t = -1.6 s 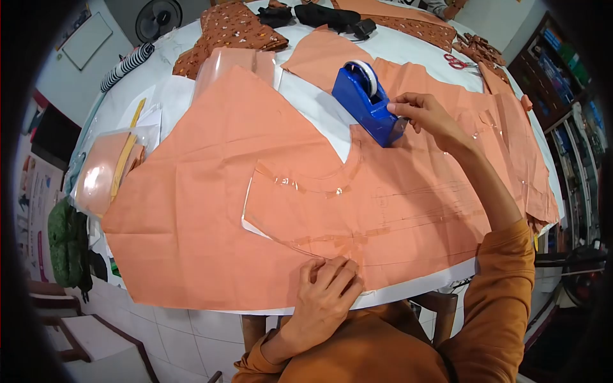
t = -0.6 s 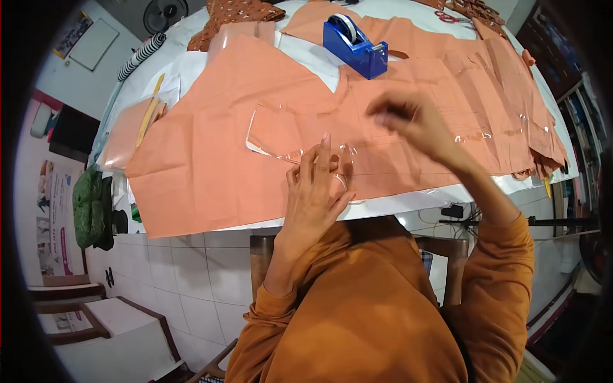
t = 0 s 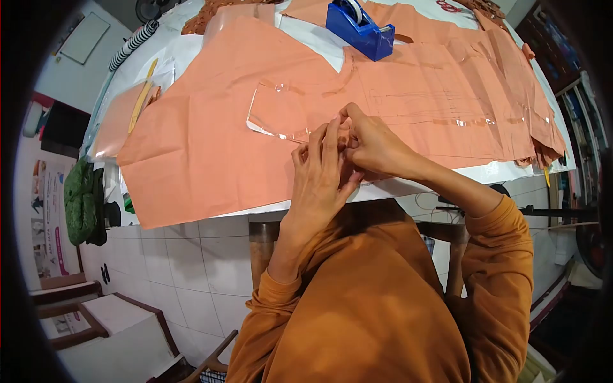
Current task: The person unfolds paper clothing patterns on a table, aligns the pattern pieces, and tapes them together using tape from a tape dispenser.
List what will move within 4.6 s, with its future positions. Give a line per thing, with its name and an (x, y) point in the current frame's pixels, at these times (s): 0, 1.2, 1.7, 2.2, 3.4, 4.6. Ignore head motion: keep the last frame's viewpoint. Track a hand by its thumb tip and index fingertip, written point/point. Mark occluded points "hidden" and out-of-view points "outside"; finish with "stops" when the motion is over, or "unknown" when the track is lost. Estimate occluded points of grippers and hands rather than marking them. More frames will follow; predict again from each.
clear tape strip: hidden (398, 33) (406, 42) (361, 139) (355, 155) hidden
left hand: (360, 174)/(340, 117) (358, 176)/(351, 168) (358, 174)/(353, 149) (329, 156)/(344, 122) (341, 166)/(346, 132) (346, 167)/(350, 156)
right hand: (353, 151)/(345, 123) (392, 19)/(393, 24) (414, 45)/(408, 41) (362, 159)/(363, 117) (361, 170)/(371, 155) (375, 28)/(374, 31)

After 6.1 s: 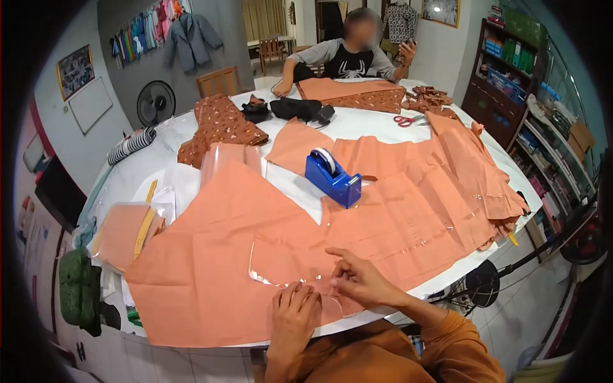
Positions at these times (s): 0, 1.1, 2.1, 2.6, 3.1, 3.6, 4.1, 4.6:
clear tape strip: (331, 268) (321, 280) hidden hidden hidden hidden hidden hidden
clear tape strip: hidden hidden hidden hidden (355, 177) (353, 179) (364, 184) (319, 261)
left hand: (311, 306)/(315, 290) (314, 305)/(314, 288) (335, 319)/(332, 314) (367, 348)/(372, 343) (316, 333)/(346, 335) (319, 338)/(342, 339) outside/(359, 360) (295, 302)/(300, 293)
right hand: (334, 283)/(327, 251) (326, 289)/(324, 268) (375, 256)/(374, 248) (370, 339)/(373, 339) (362, 180)/(360, 176) (348, 171)/(351, 176) (363, 186)/(365, 187) (328, 261)/(311, 253)

